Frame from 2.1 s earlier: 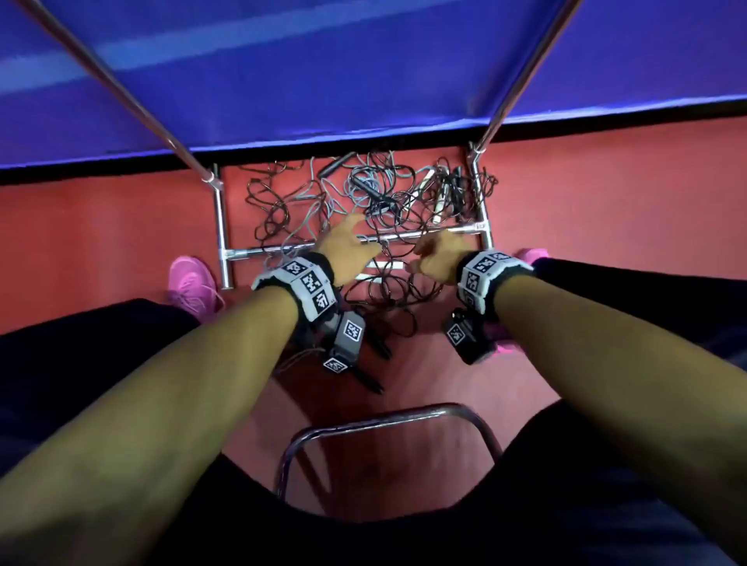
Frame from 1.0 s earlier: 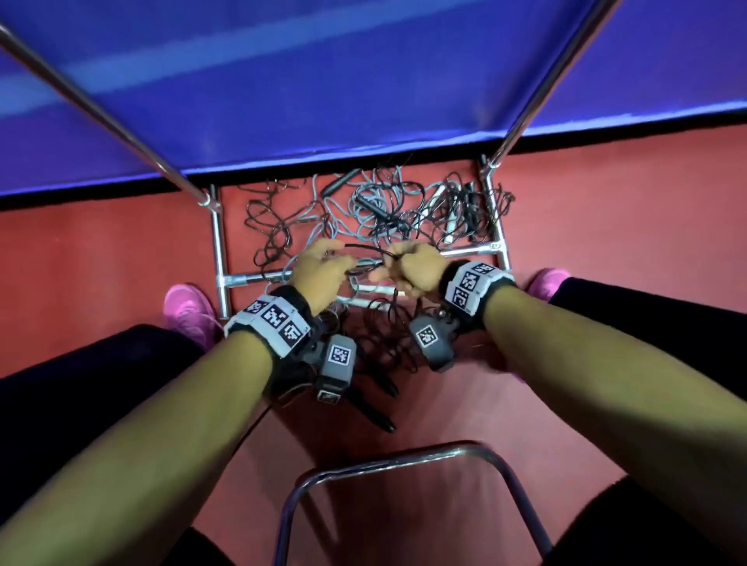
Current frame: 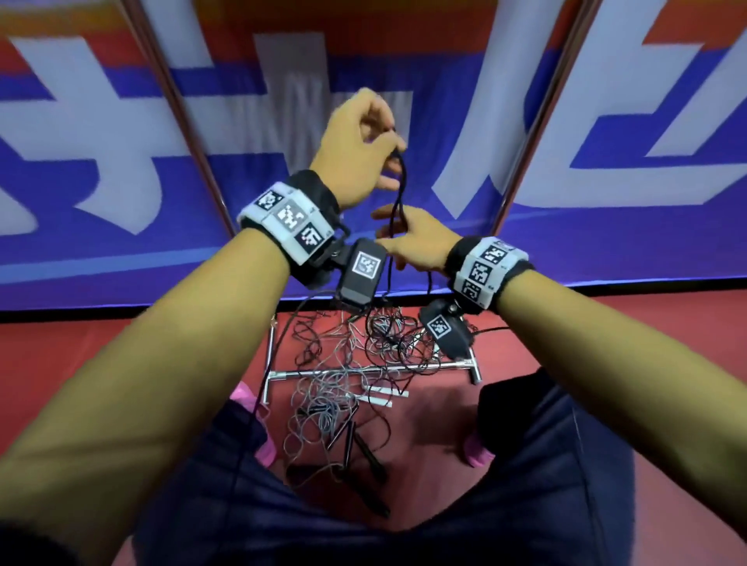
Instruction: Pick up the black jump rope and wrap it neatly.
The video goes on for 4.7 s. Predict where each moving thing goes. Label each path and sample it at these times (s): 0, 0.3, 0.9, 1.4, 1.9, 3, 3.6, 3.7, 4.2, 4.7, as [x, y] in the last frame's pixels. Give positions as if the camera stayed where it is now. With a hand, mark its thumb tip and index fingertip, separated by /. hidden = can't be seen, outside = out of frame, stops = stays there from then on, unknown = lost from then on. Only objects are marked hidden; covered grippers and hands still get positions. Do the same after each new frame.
black jump rope: [388, 292] [395, 256] [451, 287] [389, 272] [412, 268] [380, 244] [401, 200] [398, 188] [363, 227] [395, 277]
left hand: [386, 143]/[389, 130] [361, 138]/[342, 150] [378, 72]/[390, 98] [403, 177]/[401, 184] [408, 278]/[394, 291] [377, 162]/[405, 198] [377, 97]/[387, 117] [373, 75]/[392, 101] [374, 223]/[379, 244] [327, 156]/[349, 173]
right hand: [369, 242]/[374, 227] [389, 124]/[384, 162] [396, 152]/[414, 133] [390, 126]/[395, 142] [456, 146]/[458, 169] [386, 170]/[390, 185] [377, 251]/[373, 240] [375, 241]/[373, 245] [385, 121]/[384, 140] [392, 214]/[386, 216]

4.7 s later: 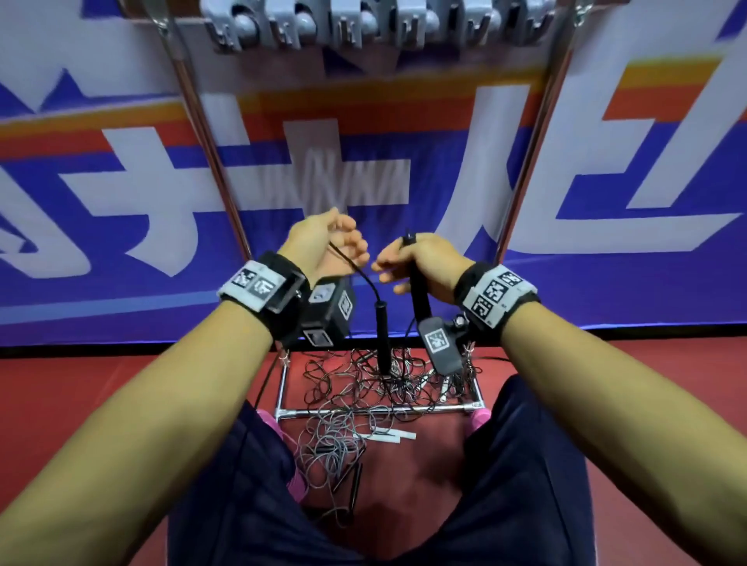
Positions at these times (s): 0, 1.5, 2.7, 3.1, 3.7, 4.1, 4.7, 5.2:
black jump rope: [385, 309] [381, 319] [372, 334] [362, 316] [340, 323] [350, 312] [391, 350] [358, 320]
left hand: [335, 213]/[352, 226] [385, 342]/[386, 327] [384, 350]/[379, 353] [381, 319]/[375, 327] [353, 308]/[350, 324] [347, 291]/[355, 316] [379, 328]/[376, 370] [337, 295]/[362, 327]
right hand: [387, 259]/[382, 261] [383, 291]/[382, 320] [396, 311]/[396, 322] [386, 320]/[392, 336] [352, 354]/[367, 371] [365, 375]/[379, 376] [392, 324]/[398, 325] [364, 330]/[380, 335]

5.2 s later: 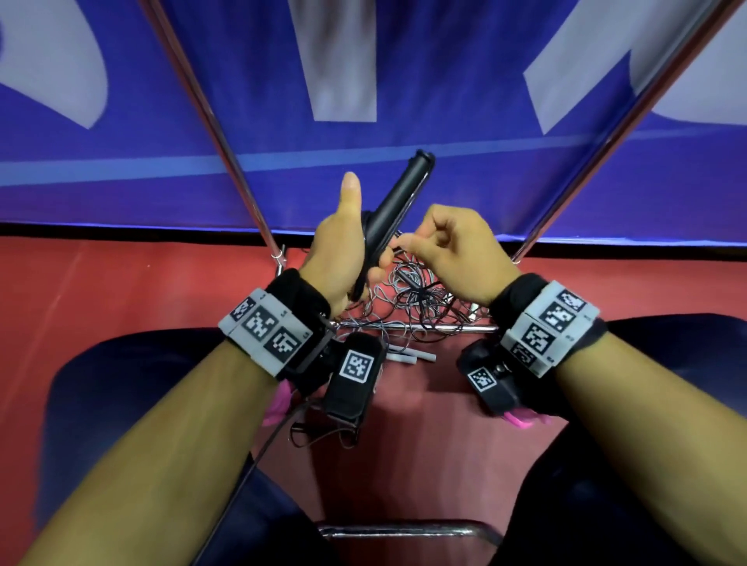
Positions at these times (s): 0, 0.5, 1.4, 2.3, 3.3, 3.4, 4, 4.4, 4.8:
black jump rope: [389, 222] [399, 237] [407, 250] [435, 249] [402, 225] [403, 228] [405, 203] [411, 219] [398, 223]
left hand: [353, 171]/[395, 236] [366, 201]/[383, 249] [383, 215]/[369, 262] [419, 201]/[392, 259] [385, 200]/[409, 225] [382, 199]/[405, 233] [401, 215]/[405, 212] [394, 201]/[376, 244] [373, 193]/[353, 246]
right hand: [397, 240]/[424, 251] [397, 291]/[406, 284] [384, 295]/[393, 291] [418, 225]/[441, 236] [393, 234]/[408, 265] [391, 238]/[403, 270] [396, 218]/[411, 256] [387, 232]/[395, 279] [373, 263]/[385, 283]

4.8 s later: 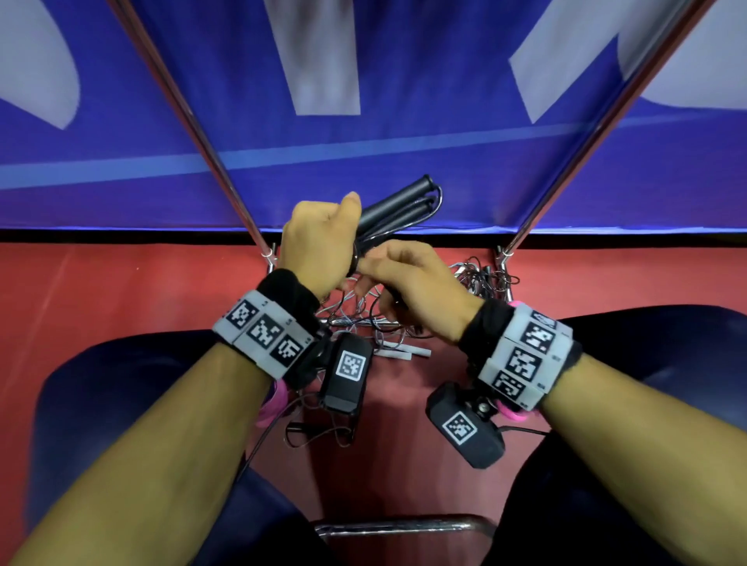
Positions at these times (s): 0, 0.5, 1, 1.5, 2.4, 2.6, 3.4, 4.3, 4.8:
black jump rope: [382, 219] [391, 243] [406, 320] [415, 323] [388, 215] [384, 213] [386, 201] [386, 211] [361, 238]
left hand: [354, 188]/[336, 244] [369, 217]/[347, 259] [399, 266]/[357, 291] [430, 256]/[374, 301] [360, 199]/[387, 209] [371, 193]/[387, 214] [365, 181]/[349, 226] [377, 181]/[343, 229] [355, 206]/[334, 246]
right hand: [357, 261]/[370, 282] [374, 284]/[384, 279] [397, 313]/[424, 294] [416, 271]/[439, 269] [382, 222]/[390, 262] [385, 218]/[395, 254] [373, 226]/[382, 254] [368, 238]/[379, 272] [393, 280]/[387, 273]

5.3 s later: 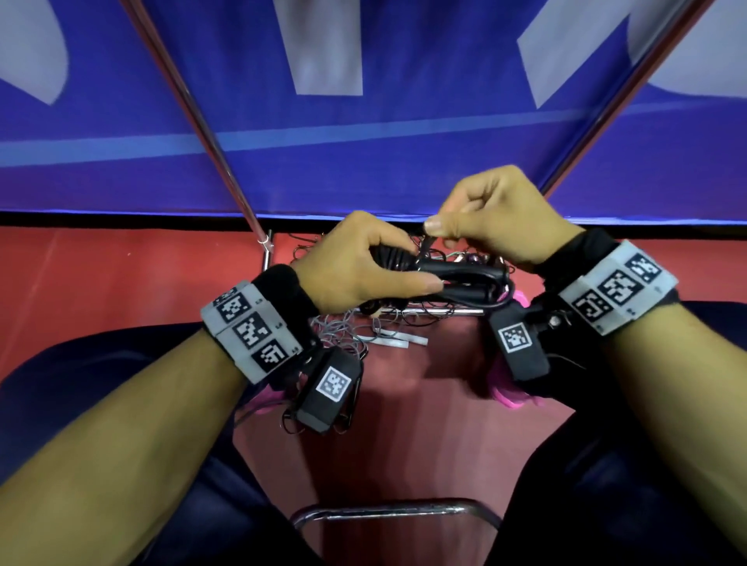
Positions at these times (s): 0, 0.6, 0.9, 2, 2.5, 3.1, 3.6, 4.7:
black jump rope: [432, 273] [410, 242] [400, 217] [393, 190] [380, 235] [422, 235] [392, 195] [379, 199]
left hand: [438, 278]/[412, 282] [399, 212]/[412, 247] [388, 186]/[394, 195] [382, 165]/[385, 199] [380, 201]/[358, 234] [417, 209]/[413, 223] [375, 177]/[382, 190] [343, 150]/[380, 173]
right hand: [423, 225]/[445, 233] [396, 252]/[374, 214] [413, 214]/[398, 195] [384, 201]/[382, 248] [387, 267]/[398, 259] [407, 213]/[418, 212] [387, 195]/[398, 229] [387, 196]/[400, 231]

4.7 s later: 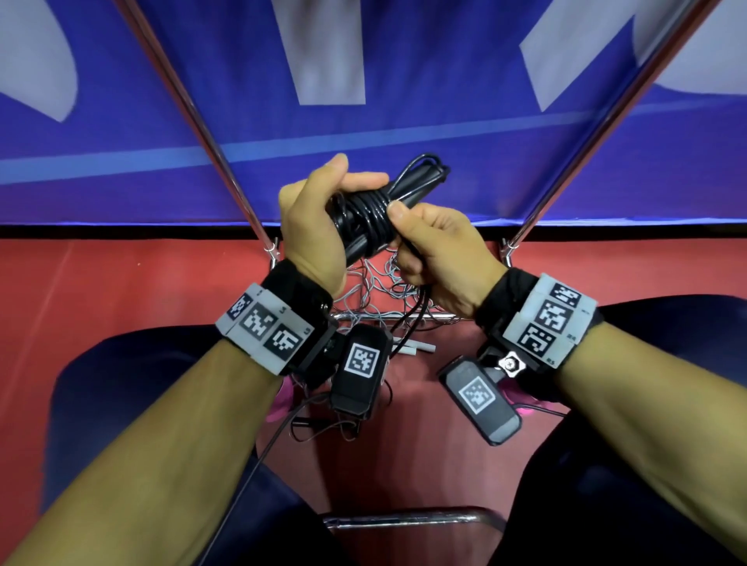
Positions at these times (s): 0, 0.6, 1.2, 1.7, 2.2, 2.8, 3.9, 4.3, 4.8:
black jump rope: [383, 210] [397, 215] [402, 211] [381, 198] [374, 195] [407, 244] [410, 243] [405, 230] [386, 204]
left hand: [346, 162]/[383, 184] [362, 175]/[388, 195] [407, 214]/[400, 229] [384, 192]/[379, 203] [376, 188]/[370, 181] [408, 254]/[382, 256] [425, 213]/[421, 250] [410, 221]/[395, 172] [403, 217]/[388, 203]
right hand: [391, 206]/[405, 241] [383, 230]/[395, 248] [380, 241]/[388, 243] [410, 237]/[416, 234] [405, 229]/[415, 246] [420, 252]/[434, 252] [433, 225]/[433, 229] [417, 236]/[421, 258] [424, 249]/[425, 231]

